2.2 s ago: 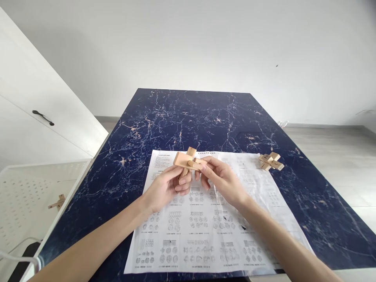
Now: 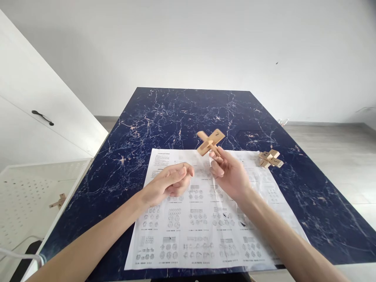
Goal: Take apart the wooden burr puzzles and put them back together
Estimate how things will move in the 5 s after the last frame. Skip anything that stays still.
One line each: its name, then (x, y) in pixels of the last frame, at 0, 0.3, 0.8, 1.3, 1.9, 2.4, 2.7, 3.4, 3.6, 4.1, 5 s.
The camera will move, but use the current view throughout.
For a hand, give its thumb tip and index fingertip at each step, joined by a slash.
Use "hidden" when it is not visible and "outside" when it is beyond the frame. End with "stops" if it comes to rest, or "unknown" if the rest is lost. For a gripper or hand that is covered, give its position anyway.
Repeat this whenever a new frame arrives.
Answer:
flat-slat wooden cross puzzle: (210, 143) (245, 142) (249, 147) stops
square-bar wooden burr puzzle: (270, 159) (270, 159) (270, 159) (270, 159) (270, 159) (270, 159) (270, 159) (270, 159) (270, 159) (270, 159) (231, 172)
left hand: (187, 169)/(191, 180) (188, 170)/(190, 180) (190, 170)/(190, 179) (192, 172)/(191, 179) (192, 172)/(190, 178) (191, 171)/(190, 177) (192, 172)/(190, 178) (191, 171)/(186, 180) (191, 170)/(181, 182) (184, 167)/(174, 176) (185, 166)/(171, 177)
right hand: (217, 147)/(214, 157) (234, 138)/(232, 144) (232, 138)/(229, 147) (194, 164)/(198, 171) (195, 166)/(196, 172) (195, 167)/(196, 174) (194, 169)/(195, 175) (194, 170)/(194, 175) (194, 170)/(194, 176) (199, 168)/(200, 174) unknown

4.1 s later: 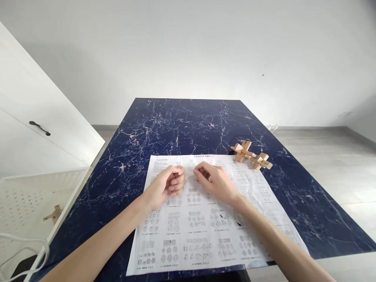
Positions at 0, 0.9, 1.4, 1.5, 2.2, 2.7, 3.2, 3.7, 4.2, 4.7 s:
square-bar wooden burr puzzle: (261, 161) (224, 174) (198, 184) (191, 181) (183, 169) (185, 169) (186, 171) (186, 170) (190, 176) (189, 177)
left hand: (183, 171)/(174, 179) (184, 170)/(171, 181) (205, 197)/(201, 174) (199, 195)/(201, 175) (192, 175)/(191, 178) (192, 173)/(189, 187) (195, 180)/(187, 179) (193, 176)/(187, 185) (186, 168)/(192, 198) (186, 170)/(192, 198)

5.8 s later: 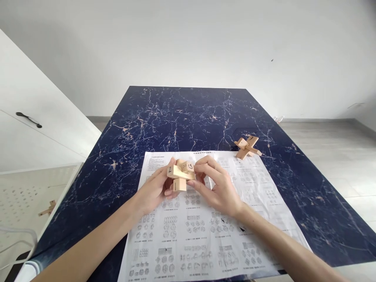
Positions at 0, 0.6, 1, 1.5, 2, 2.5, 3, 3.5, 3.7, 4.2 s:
square-bar wooden burr puzzle: (181, 174) (181, 164) (180, 161) (185, 164) (188, 169) (177, 166) (173, 169) (181, 174) (179, 174) (177, 172)
left hand: (180, 160)/(182, 181) (177, 158)/(181, 177) (180, 163)/(190, 170) (184, 168)/(195, 173) (186, 177)/(202, 170) (179, 173)/(175, 165) (177, 172)/(174, 170) (184, 181)/(177, 175) (184, 181)/(181, 168) (185, 177)/(186, 165)
right hand: (189, 181)/(189, 177) (201, 160)/(201, 161) (199, 166)/(197, 164) (195, 170)/(195, 181) (197, 168)/(194, 176) (202, 160)/(201, 163) (199, 165)/(199, 167) (194, 170)/(195, 173) (193, 173)/(190, 179) (194, 174)/(188, 179)

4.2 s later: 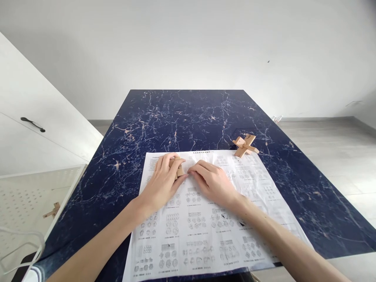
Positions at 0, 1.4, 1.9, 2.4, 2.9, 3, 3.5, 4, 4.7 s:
flat-slat wooden cross puzzle: (245, 146) (245, 146) (246, 142) (220, 138) (191, 165) (190, 167) (185, 162) (186, 165) (186, 162)
square-bar wooden burr puzzle: (178, 168) (148, 158) stops
left hand: (186, 174)/(187, 163) (183, 173)/(187, 166) (185, 175)/(188, 171) (185, 175)/(188, 171) (187, 172)/(181, 150) (187, 173)/(185, 152) (184, 168)/(184, 152) (190, 178)/(189, 154) (176, 169)/(189, 152)
right hand: (195, 170)/(189, 176) (215, 149)/(221, 137) (225, 143)/(235, 134) (211, 152)/(214, 151) (197, 175)/(203, 184) (196, 178)/(201, 188) (198, 170)/(202, 166) (197, 165)/(205, 179) (193, 173)/(199, 185)

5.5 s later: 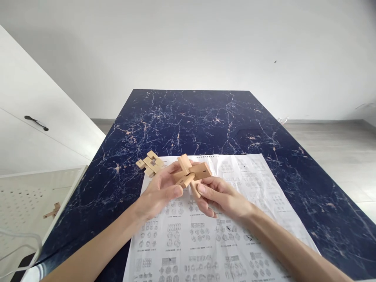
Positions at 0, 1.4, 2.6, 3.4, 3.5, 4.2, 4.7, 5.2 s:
flat-slat wooden cross puzzle: (192, 173) (187, 175) (193, 168) (192, 167) (193, 167) (203, 157) (200, 158) (199, 161)
slotted wooden slat marked 1: hidden hidden hidden hidden (187, 168) (166, 155) (168, 173) (175, 187)
left hand: (184, 189)/(199, 166) (176, 184)/(195, 173) (179, 170)/(198, 164) (181, 173)/(185, 172) (180, 171)/(181, 178) (163, 153)/(165, 155) (168, 168)/(167, 172) (170, 181)/(179, 177)
right hand: (197, 186)/(201, 200) (192, 193)/(200, 206) (197, 183)/(202, 196) (199, 180)/(205, 193) (199, 179)/(205, 193) (207, 167)/(212, 180) (205, 170)/(212, 184) (203, 172)/(210, 185)

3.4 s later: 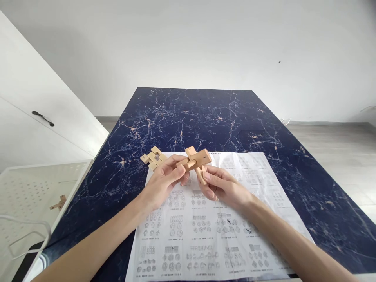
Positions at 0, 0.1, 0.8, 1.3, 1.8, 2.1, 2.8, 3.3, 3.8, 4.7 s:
flat-slat wooden cross puzzle: (195, 161) (196, 161) (205, 152) (203, 153) (201, 156) (199, 158) (193, 179) (193, 181) (194, 177) (196, 175)
slotted wooden slat marked 1: hidden (190, 162) (170, 149) (171, 167) (178, 181) (176, 177) hidden hidden hidden (167, 173)
left hand: (184, 166)/(188, 166) (184, 164)/(184, 171) (167, 147)/(169, 149) (171, 162)/(170, 166) (173, 175)/(181, 172) (186, 177)/(185, 171) (195, 227)/(199, 157) (198, 213)/(201, 160) (197, 207)/(198, 157) (195, 206)/(194, 154)
right hand: (201, 173)/(206, 186) (202, 173)/(207, 186) (209, 161)/(213, 175) (207, 164)/(214, 178) (205, 166)/(212, 179) (203, 169)/(209, 183) (202, 190)/(215, 197) (204, 185)/(218, 193) (206, 179)/(220, 188) (211, 178)/(226, 185)

